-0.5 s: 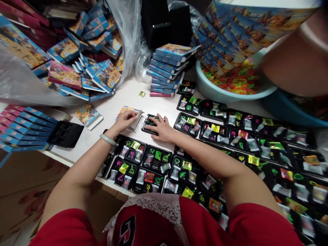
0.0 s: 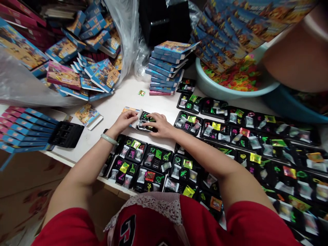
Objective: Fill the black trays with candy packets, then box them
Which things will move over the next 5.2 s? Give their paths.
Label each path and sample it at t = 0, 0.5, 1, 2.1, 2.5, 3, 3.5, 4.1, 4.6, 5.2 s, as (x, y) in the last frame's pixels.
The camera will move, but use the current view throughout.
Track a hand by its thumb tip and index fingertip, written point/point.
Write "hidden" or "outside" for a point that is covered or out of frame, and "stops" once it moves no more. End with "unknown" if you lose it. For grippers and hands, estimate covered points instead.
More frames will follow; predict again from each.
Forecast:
blue cartoon candy box: (131, 117) (134, 115) (134, 116) (150, 110) (156, 101) (161, 104) stops
black candy tray: (149, 122) (148, 123) (150, 123) (161, 116) hidden hidden hidden hidden hidden hidden
blue cartoon candy box: (89, 116) (89, 116) (89, 116) (89, 116) (89, 116) (105, 107) (132, 111) (140, 116) (138, 119) (138, 121)
black candy tray: (188, 123) (188, 123) (188, 123) (188, 123) (188, 123) (188, 122) (179, 122) (178, 121) (179, 124) (159, 130)
left hand: (140, 118)/(135, 119) (141, 118)/(137, 118) (146, 119)/(143, 119) (161, 110)/(160, 111) (145, 106)/(144, 104) (108, 116)/(108, 114) (136, 121)/(133, 126) (151, 126)/(150, 121) (144, 120)/(142, 122) (145, 124)/(142, 126)
right hand: (150, 133)/(141, 125) (146, 132)/(141, 125) (147, 133)/(145, 123) (161, 118)/(156, 114) (177, 113)/(175, 107) (187, 129)/(184, 129) (176, 128)/(173, 127) (175, 132)/(169, 120) (178, 132)/(169, 124) (160, 138)/(150, 130)

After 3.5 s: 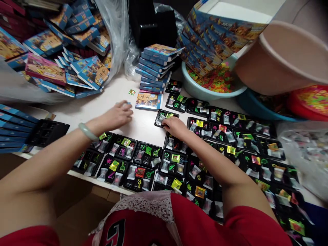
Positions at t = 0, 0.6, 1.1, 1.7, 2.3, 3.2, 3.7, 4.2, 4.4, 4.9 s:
blue cartoon candy box: (122, 108) (130, 114) (128, 116) (128, 119) (127, 117) (130, 119) (133, 122) (133, 122) (134, 121) (136, 105)
black candy tray: (167, 120) (166, 119) (166, 121) (148, 127) (144, 123) (149, 124) (147, 124) (146, 124) (147, 124) hidden
left hand: (126, 119)/(123, 124) (141, 125)/(140, 120) (134, 118)/(132, 120) (135, 122)/(132, 124) (139, 120)/(135, 122) (142, 121)/(140, 124) (144, 123)/(143, 125) (144, 123)/(141, 125) (145, 123)/(141, 125) (150, 108)/(149, 112)
right hand: (165, 126)/(162, 126) (164, 130)/(158, 119) (167, 129)/(158, 122) (150, 136)/(140, 128) (143, 132)/(137, 124) (151, 128)/(149, 128) (149, 128)/(144, 125) (145, 127)/(143, 127) (144, 126)/(144, 127) (150, 118)/(146, 117)

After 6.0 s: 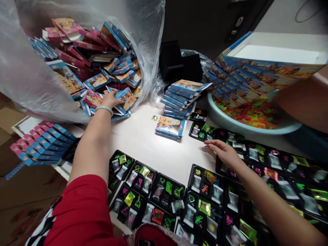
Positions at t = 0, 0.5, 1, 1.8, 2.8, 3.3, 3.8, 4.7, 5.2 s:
blue cartoon candy box: (126, 99) (144, 128) (149, 142) (164, 153) (164, 153) (163, 158) (162, 154) (167, 160) (175, 126)
black candy tray: (201, 132) (203, 130) (198, 136) (197, 142) (174, 153) (176, 156) (177, 159) hidden hidden
left hand: (126, 104)/(117, 95) (139, 129)/(137, 128) (150, 152)/(150, 143) (165, 164)/(166, 166) (172, 151)/(169, 153) (171, 153)/(172, 155) (174, 156)/(174, 158) (177, 156)/(176, 159) (183, 125)/(182, 125)
right hand: (206, 145)/(204, 144) (210, 142)/(204, 137) (202, 146)/(197, 143) (199, 154)/(191, 143) (173, 166)/(168, 157) (179, 168)/(177, 165) (178, 161)/(174, 160) (179, 166)/(171, 160) (191, 130)/(185, 125)

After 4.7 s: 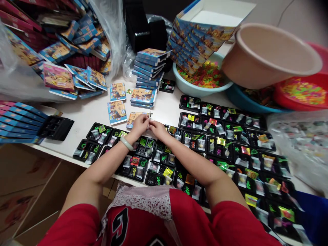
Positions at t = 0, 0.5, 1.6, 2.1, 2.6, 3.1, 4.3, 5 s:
blue cartoon candy box: (138, 121) (143, 94) (144, 94) (144, 94) (144, 94) (144, 94) (144, 94) hidden
blue cartoon candy box: (117, 112) (117, 112) (121, 110) (128, 114) (129, 114) (128, 115) (133, 119) (145, 88)
black candy tray: (167, 85) (167, 85) (164, 101) (164, 100) (165, 105) (144, 121) (146, 120) hidden
left hand: (147, 119)/(147, 121) (151, 93)/(150, 93) (126, 121)/(125, 122) (136, 124)/(133, 127) (137, 122)/(134, 125) (136, 118)/(131, 120) (144, 120)/(142, 122) (125, 96)/(127, 93)
right hand: (150, 127)/(144, 124) (159, 98)/(155, 94) (164, 108)/(161, 101) (163, 109)/(161, 100) (165, 114)/(162, 103) (148, 131)/(139, 123) (149, 124)/(146, 120) (155, 103)/(152, 98)

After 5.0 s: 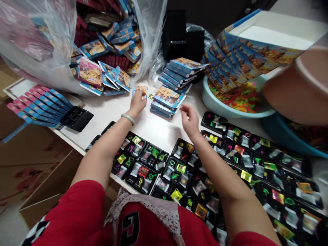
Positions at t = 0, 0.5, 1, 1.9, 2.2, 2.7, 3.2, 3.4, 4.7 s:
blue cartoon candy box: (140, 94) (135, 98) (120, 110) (131, 117) (133, 116) (135, 117) (139, 121) (142, 123) (170, 94)
black candy tray: (133, 146) (133, 146) (132, 144) (140, 124) (144, 124) (147, 124) (155, 128) (154, 126) hidden
blue cartoon candy box: (122, 79) (122, 79) (122, 79) (122, 79) (122, 79) (122, 79) (122, 79) (122, 79) (142, 102)
left hand: (147, 100)/(149, 98) (129, 106)/(133, 105) (123, 117)/(125, 117) (133, 119)/(132, 118) (137, 121)/(136, 120) (144, 122)/(143, 121) (150, 124)/(150, 124) (153, 124)/(153, 125) (141, 115)/(141, 107)
right hand: (177, 114)/(174, 107) (158, 121)/(155, 117) (136, 131)/(134, 130) (143, 134)/(136, 125) (146, 135)/(139, 126) (145, 134)/(141, 126) (156, 131)/(153, 132) (154, 126)/(152, 124) (152, 146)/(148, 143)

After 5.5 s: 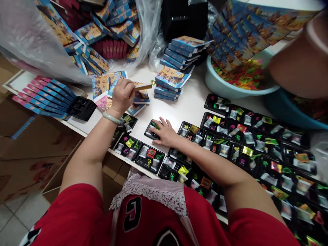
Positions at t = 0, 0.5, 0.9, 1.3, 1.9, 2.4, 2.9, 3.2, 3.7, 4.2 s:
blue cartoon candy box: (138, 88) (147, 115) (149, 115) (148, 113) (146, 113) (147, 113) (153, 116) (155, 118) (174, 74) (174, 75)
black candy tray: (156, 131) (159, 133) (164, 126) (162, 128) (159, 122) (164, 122) (165, 122) (167, 121) hidden hidden
left hand: (136, 91)/(138, 92) (153, 122)/(153, 125) (156, 121)/(151, 123) (153, 118)/(149, 121) (156, 119)/(152, 121) (159, 118)/(155, 121) (165, 122)/(161, 124) (167, 120)/(162, 124) (185, 81)/(183, 82) (139, 106)/(143, 100)
right hand: (152, 142)/(148, 130) (159, 142)/(152, 133) (162, 135)/(155, 126) (162, 137)/(155, 129) (159, 131)/(153, 122) (164, 127)/(159, 123) (164, 126)/(162, 126) (166, 124)/(165, 125) (181, 84)/(183, 82) (139, 125)/(135, 124)

